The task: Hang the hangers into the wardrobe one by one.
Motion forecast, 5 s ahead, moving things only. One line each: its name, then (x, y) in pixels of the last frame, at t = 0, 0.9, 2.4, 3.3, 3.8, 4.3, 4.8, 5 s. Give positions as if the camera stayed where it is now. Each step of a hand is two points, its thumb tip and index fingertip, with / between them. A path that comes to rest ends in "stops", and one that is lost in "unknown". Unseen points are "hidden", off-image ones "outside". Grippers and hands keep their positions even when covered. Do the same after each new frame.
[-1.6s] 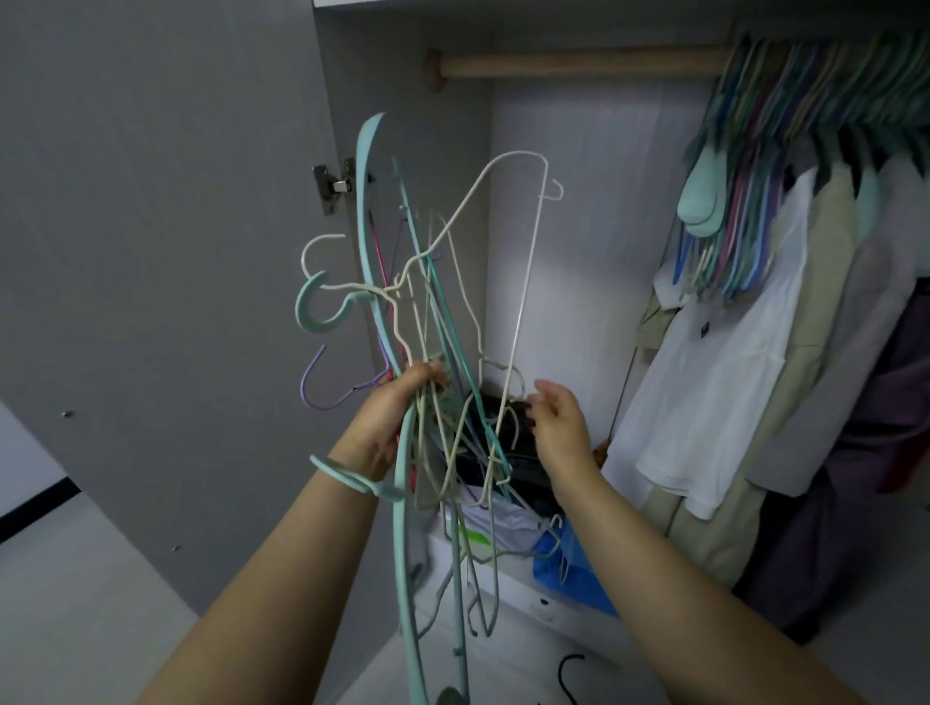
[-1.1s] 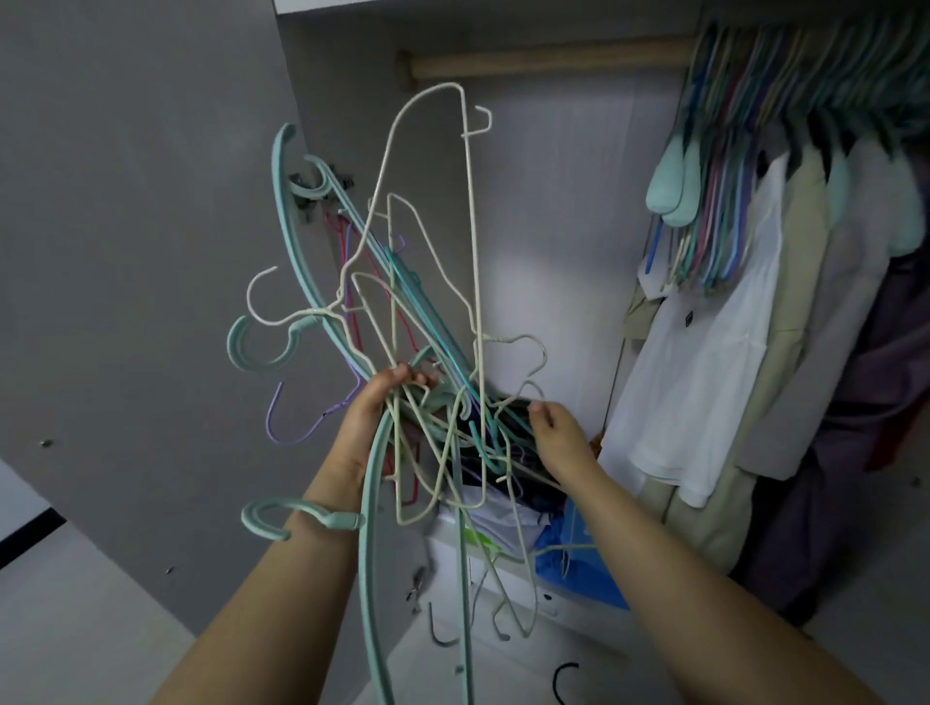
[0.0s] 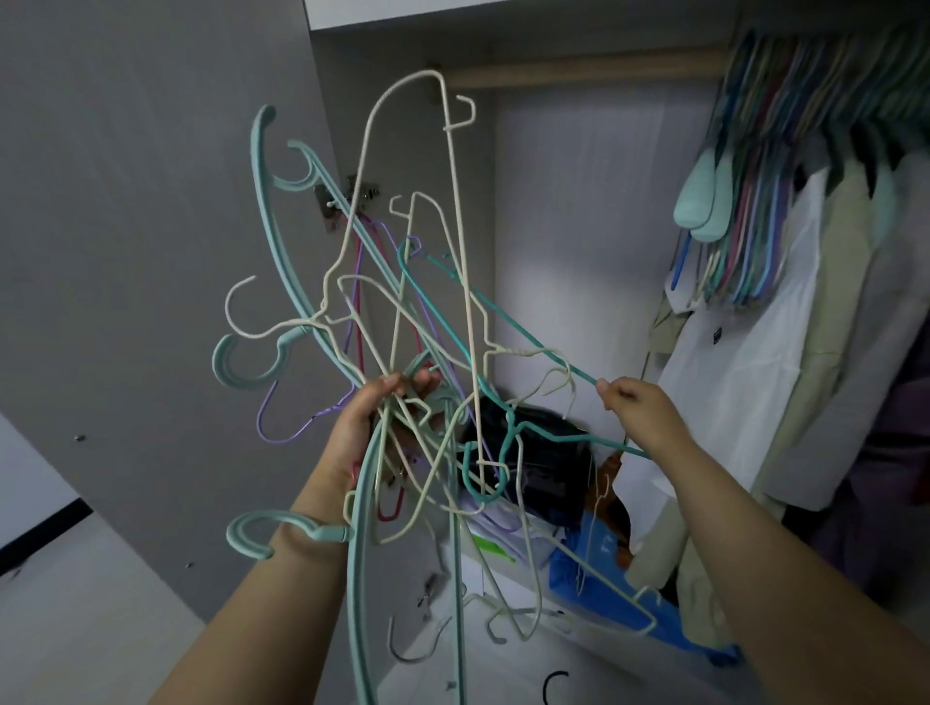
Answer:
bunch of assorted hangers: (400, 385) (393, 389) (395, 413) (395, 411) (391, 415) (404, 425) (400, 402) (406, 377)
teal wire hanger: (509, 385) (505, 393) (526, 428) (567, 376) (566, 383) (582, 333) (604, 318) (617, 206)
white wire hanger: (407, 298) (347, 266) (387, 308) (420, 334) (414, 355) (448, 372) (434, 349) (439, 324)
cream wire hanger: (443, 356) (436, 344) (450, 388) (449, 389) (452, 393) (468, 409) (454, 387) (459, 362)
cream wire hanger: (458, 443) (460, 432) (452, 465) (447, 474) (447, 484) (464, 492) (459, 476) (469, 451)
cream wire hanger: (523, 545) (527, 544) (499, 575) (467, 577) (479, 591) (477, 619) (477, 586) (493, 559)
mint plastic hanger: (403, 567) (402, 568) (380, 577) (373, 565) (354, 581) (366, 596) (370, 568) (392, 540)
left hand: (408, 377)/(406, 391) (401, 372)/(399, 396) (404, 393)/(401, 419) (407, 403)/(421, 418) (406, 412)/(419, 436) (424, 427)/(431, 443) (418, 395)/(421, 418) (431, 370)/(438, 396)
right hand: (600, 381)/(606, 411) (590, 386)/(609, 421) (606, 475)/(607, 426) (630, 466)/(605, 450) (623, 475)/(582, 469) (644, 358)/(613, 424) (622, 358)/(621, 378) (614, 236)/(591, 271)

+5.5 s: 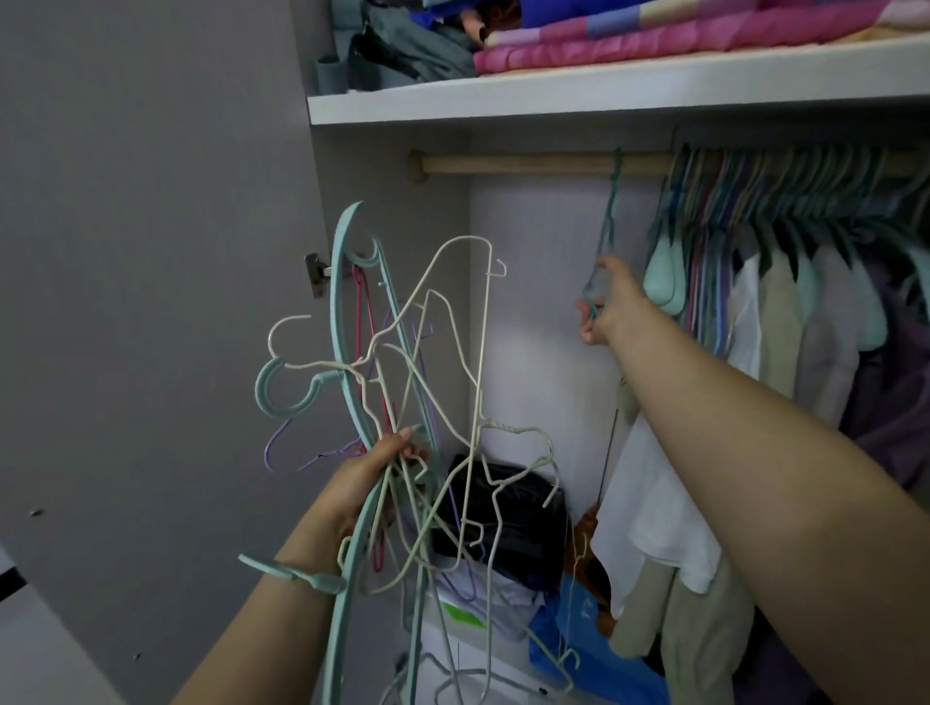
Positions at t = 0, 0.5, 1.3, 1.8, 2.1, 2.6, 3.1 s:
bunch of assorted hangers: (395, 436) (400, 446) (403, 448) (421, 433) (423, 434) (413, 430) (420, 440)
teal wire hanger: (604, 247) (635, 297) stops
white wire hanger: (429, 385) (424, 389) (430, 389) (440, 363) (437, 361) (436, 374) (457, 367)
cream wire hanger: (448, 422) (452, 425) (455, 428) (470, 396) (466, 395) (460, 402) (476, 417)
cream wire hanger: (458, 509) (462, 512) (470, 506) (486, 479) (490, 480) (483, 489) (483, 504)
cream wire hanger: (487, 618) (498, 595) (504, 598) (540, 574) (553, 551) (520, 589) (495, 596)
mint plastic hanger: (378, 603) (386, 610) (388, 613) (423, 597) (428, 600) (421, 605) (425, 609)
left hand: (414, 428)/(423, 454) (418, 432)/(435, 453) (422, 433)/(427, 451) (438, 421)/(464, 427) (439, 422)/(468, 429) (438, 420)/(449, 437) (430, 423)/(461, 450)
right hand: (592, 258)/(588, 279) (546, 396)/(543, 399) (568, 487)/(567, 491) (559, 536)/(578, 579) (572, 514)/(601, 556) (559, 455)/(572, 455) (515, 448)/(502, 438)

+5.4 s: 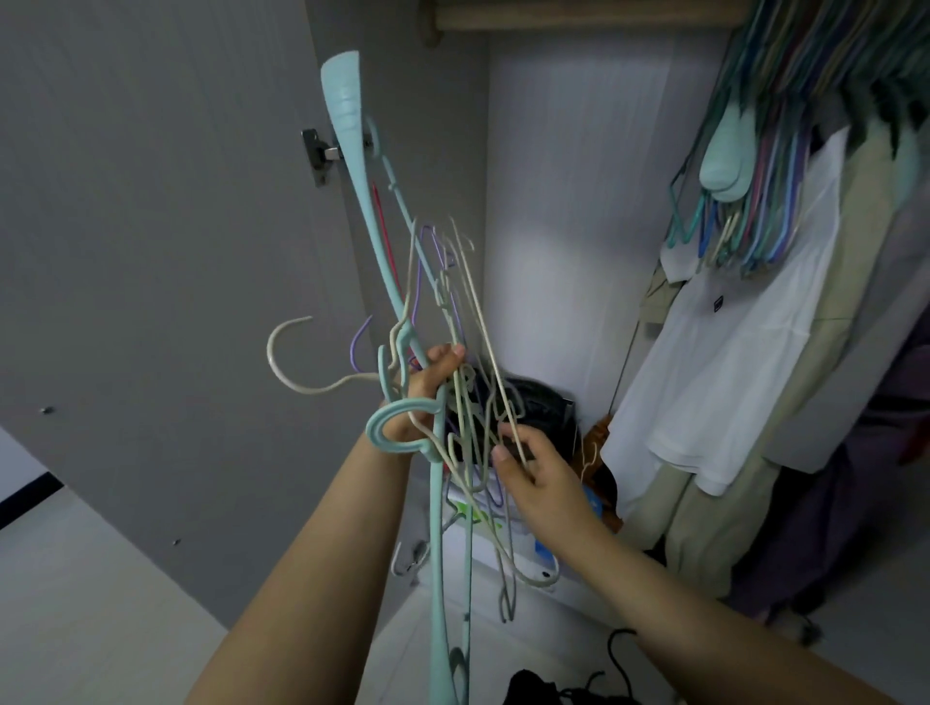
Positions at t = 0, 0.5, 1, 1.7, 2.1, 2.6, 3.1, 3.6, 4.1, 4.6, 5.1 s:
bunch of assorted hangers: (429, 363) (432, 368) (439, 352) (442, 315) (444, 302) (429, 323) (437, 341) (437, 348) (440, 343) (444, 338) (435, 349)
white wire hanger: (450, 385) (512, 298) (526, 283) (612, 170) (668, 103) (694, 178) stops
cream wire hanger: (468, 385) (470, 370) (472, 345) (478, 304) (493, 290) (477, 313) (491, 316) (493, 305) (495, 300) (487, 287) (559, 248)
cream wire hanger: (487, 487) (489, 482) (494, 458) (495, 422) (513, 394) (512, 411) (522, 449) (528, 443) (524, 451) (521, 431) (484, 440)
cream wire hanger: (494, 523) (498, 497) (502, 473) (505, 442) (535, 420) (541, 439) (545, 469) (552, 471) (541, 489) (534, 491) (489, 497)
mint plastic hanger: (450, 509) (456, 495) (457, 479) (466, 429) (470, 427) (469, 460) (479, 485) (489, 488) (483, 491) (492, 477) (461, 476)
left hand: (463, 346)/(462, 351) (460, 357)/(462, 364) (463, 338)/(471, 345) (474, 298)/(470, 316) (473, 288)/(489, 305) (457, 308)/(479, 321) (477, 325)/(489, 342) (485, 346)/(495, 347) (483, 340)/(492, 342) (493, 331)/(503, 338) (467, 335)/(467, 353)
right hand: (493, 449)/(493, 424) (523, 454)/(608, 306) (527, 388)/(583, 322) (595, 201)/(583, 239) (650, 89)/(628, 145) (635, 254)/(619, 279) (512, 287)/(523, 260) (531, 261)/(518, 237) (541, 245)/(522, 215) (525, 249)/(513, 236) (587, 166)/(568, 160)

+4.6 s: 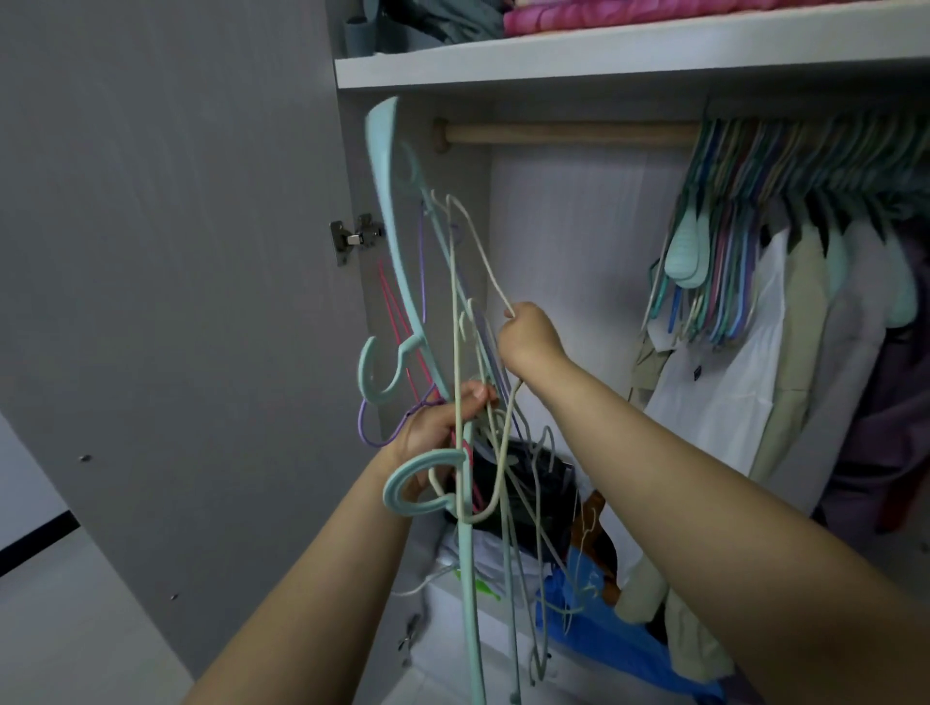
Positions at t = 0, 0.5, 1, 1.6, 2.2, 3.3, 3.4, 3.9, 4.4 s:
bunch of assorted hangers: (443, 400) (435, 410) (424, 400) (431, 398) (451, 362) (433, 379) (428, 385) (437, 410) (426, 426)
cream wire hanger: (482, 356) (545, 324) (504, 394) (555, 405) (624, 237) (652, 267) stops
cream wire hanger: (511, 487) (477, 494) (486, 490) (484, 486) (502, 445) (509, 476) (511, 475) (506, 495) (525, 500)
cream wire hanger: (523, 545) (481, 551) (490, 533) (487, 528) (502, 479) (533, 488) (528, 499) (520, 527) (499, 522)
mint plastic hanger: (484, 531) (456, 530) (449, 517) (451, 512) (467, 470) (452, 507) (449, 516) (461, 537) (445, 543)
left hand: (487, 394)/(496, 401) (464, 397)/(464, 414) (451, 378)/(459, 404) (455, 379)/(447, 406) (478, 345)/(478, 371) (446, 356)/(448, 382) (442, 361)/(447, 386) (466, 390)/(491, 396) (450, 413)/(461, 413)
right hand: (516, 324)/(507, 312) (567, 257)/(552, 252) (510, 362)/(528, 372) (544, 385)/(537, 384) (611, 212)/(605, 194) (501, 379)/(534, 341) (477, 453)/(516, 409) (454, 362)/(469, 355) (497, 336)/(511, 353)

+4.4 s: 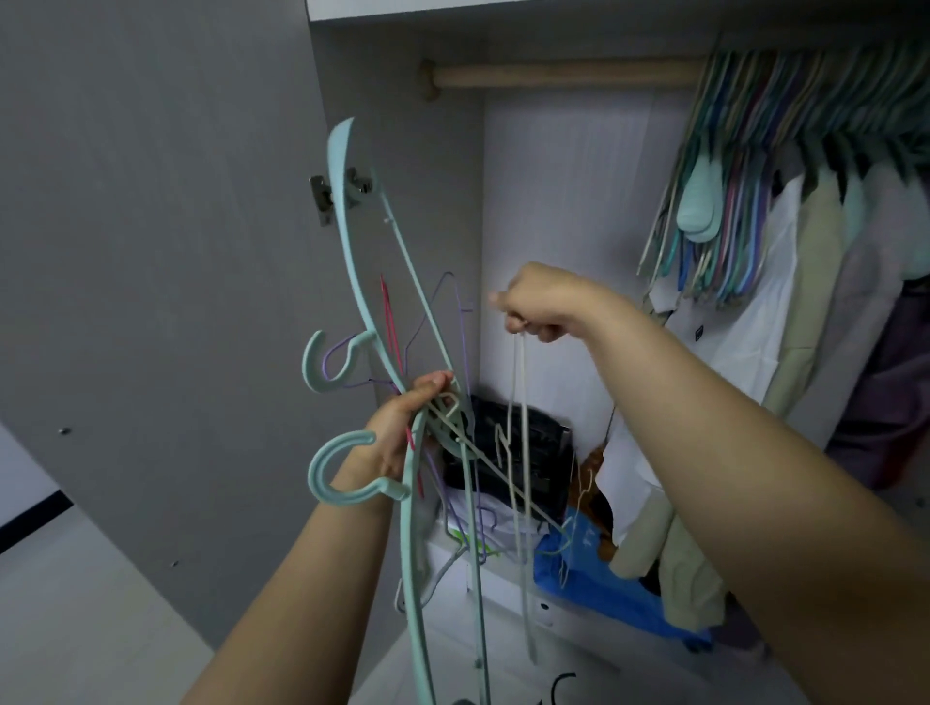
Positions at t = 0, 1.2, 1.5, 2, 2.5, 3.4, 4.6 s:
bunch of assorted hangers: (418, 392) (431, 331) (434, 331) (432, 340) (428, 357) (467, 329) (473, 305)
cream wire hanger: (520, 465) (628, 147) (638, 146) (680, 167) (654, 221) stops
cream wire hanger: (494, 487) (504, 437) (510, 435) (514, 441) (505, 450) (581, 502) (570, 563)
mint plastic hanger: (440, 509) (449, 455) (453, 456) (448, 460) (455, 476) (557, 469) (536, 404)
left hand: (443, 378)/(454, 378) (448, 316)/(465, 310) (453, 323)/(471, 318) (449, 328)/(466, 324) (451, 340)/(466, 325) (477, 339)/(486, 329) (478, 320)/(478, 308)
right hand: (490, 297)/(506, 315) (630, 180)/(617, 187) (662, 189)/(651, 185) (663, 226)/(650, 223) (469, 389)/(473, 360) (565, 394)/(564, 430) (570, 591)/(581, 611)

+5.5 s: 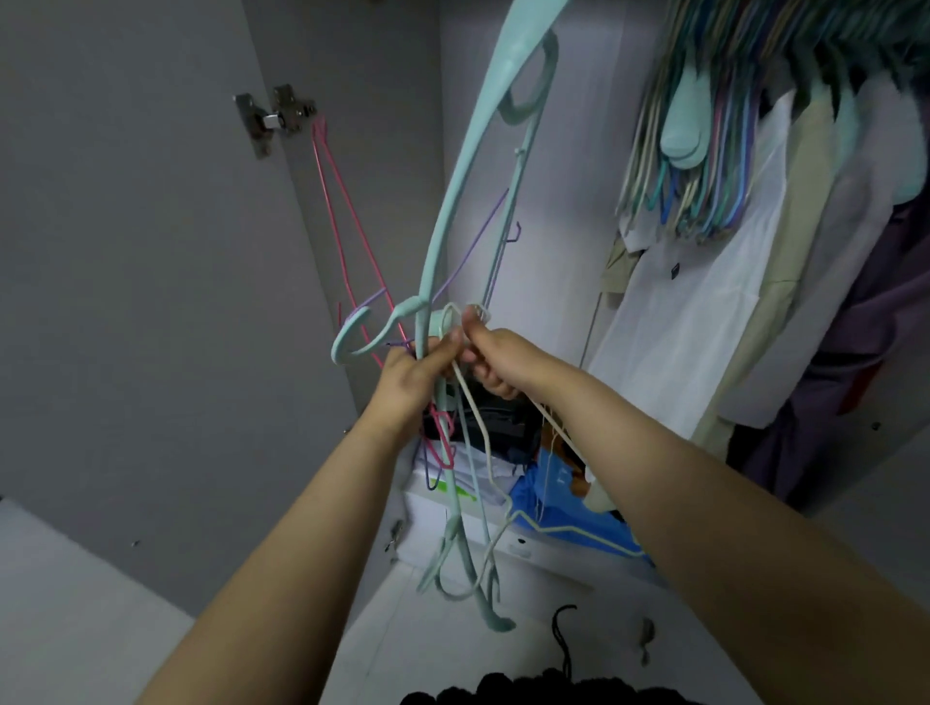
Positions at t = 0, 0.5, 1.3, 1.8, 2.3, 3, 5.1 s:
bunch of assorted hangers: (429, 327) (426, 325) (424, 314) (435, 307) (442, 283) (435, 272) (462, 274)
cream wire hanger: (523, 458) (496, 446) (570, 370) (577, 125) (626, 121) (632, 141) (632, 141)
mint plastic hanger: (462, 501) (465, 507) (495, 499) (489, 485) (504, 457) (543, 426) (652, 376)
left hand: (462, 331)/(471, 363) (446, 321)/(457, 354) (438, 317)/(460, 344) (457, 325)/(466, 343) (463, 303)/(468, 324) (462, 289)/(457, 260) (464, 293)/(479, 310)
right hand: (461, 303)/(476, 366) (491, 516)/(505, 414) (548, 429)/(554, 418) (564, 150)/(568, 168) (611, 92)/(605, 117) (540, 452)/(540, 382) (699, 422)/(670, 443)

